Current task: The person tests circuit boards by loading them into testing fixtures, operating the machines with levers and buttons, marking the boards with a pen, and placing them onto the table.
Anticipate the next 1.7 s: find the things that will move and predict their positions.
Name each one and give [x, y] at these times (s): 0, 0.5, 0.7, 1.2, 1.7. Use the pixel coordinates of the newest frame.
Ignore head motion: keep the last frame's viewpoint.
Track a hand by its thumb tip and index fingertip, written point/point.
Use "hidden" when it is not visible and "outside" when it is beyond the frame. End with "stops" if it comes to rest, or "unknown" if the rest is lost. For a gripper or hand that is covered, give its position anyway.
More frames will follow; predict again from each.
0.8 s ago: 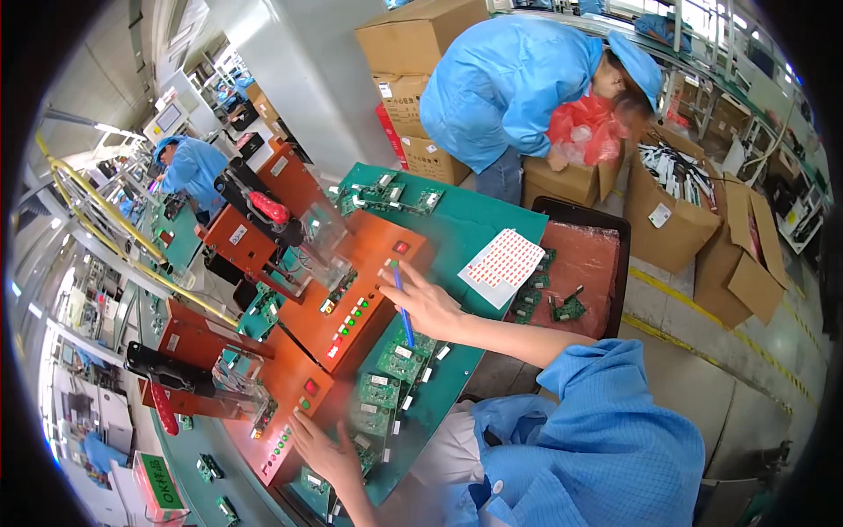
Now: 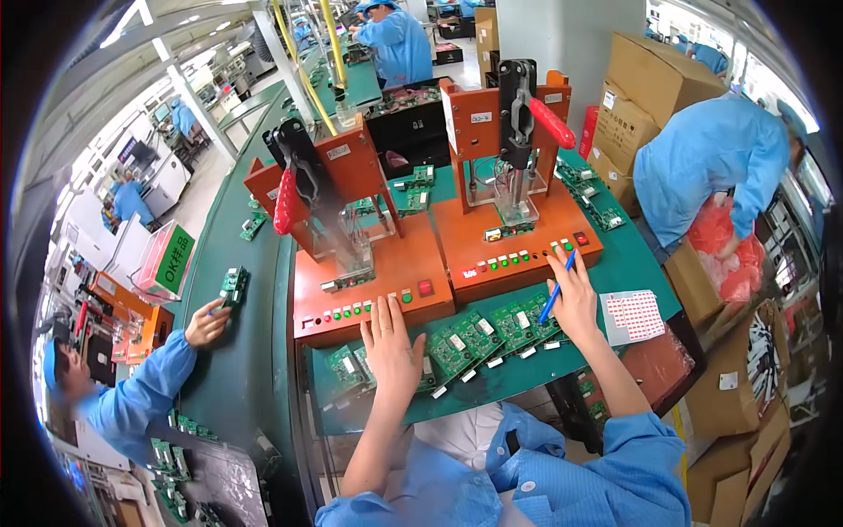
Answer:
blue pen: [557, 287] [577, 249] [535, 227] stops
left hand: [419, 337]/[389, 298] [367, 308]/[358, 279] [348, 292]/[349, 260] [346, 288]/[356, 262] [345, 286]/[351, 260]
right hand: [553, 282]/[553, 257] [561, 230]/[560, 219] [520, 228]/[519, 204] [518, 234]/[520, 204] [516, 235]/[520, 207]

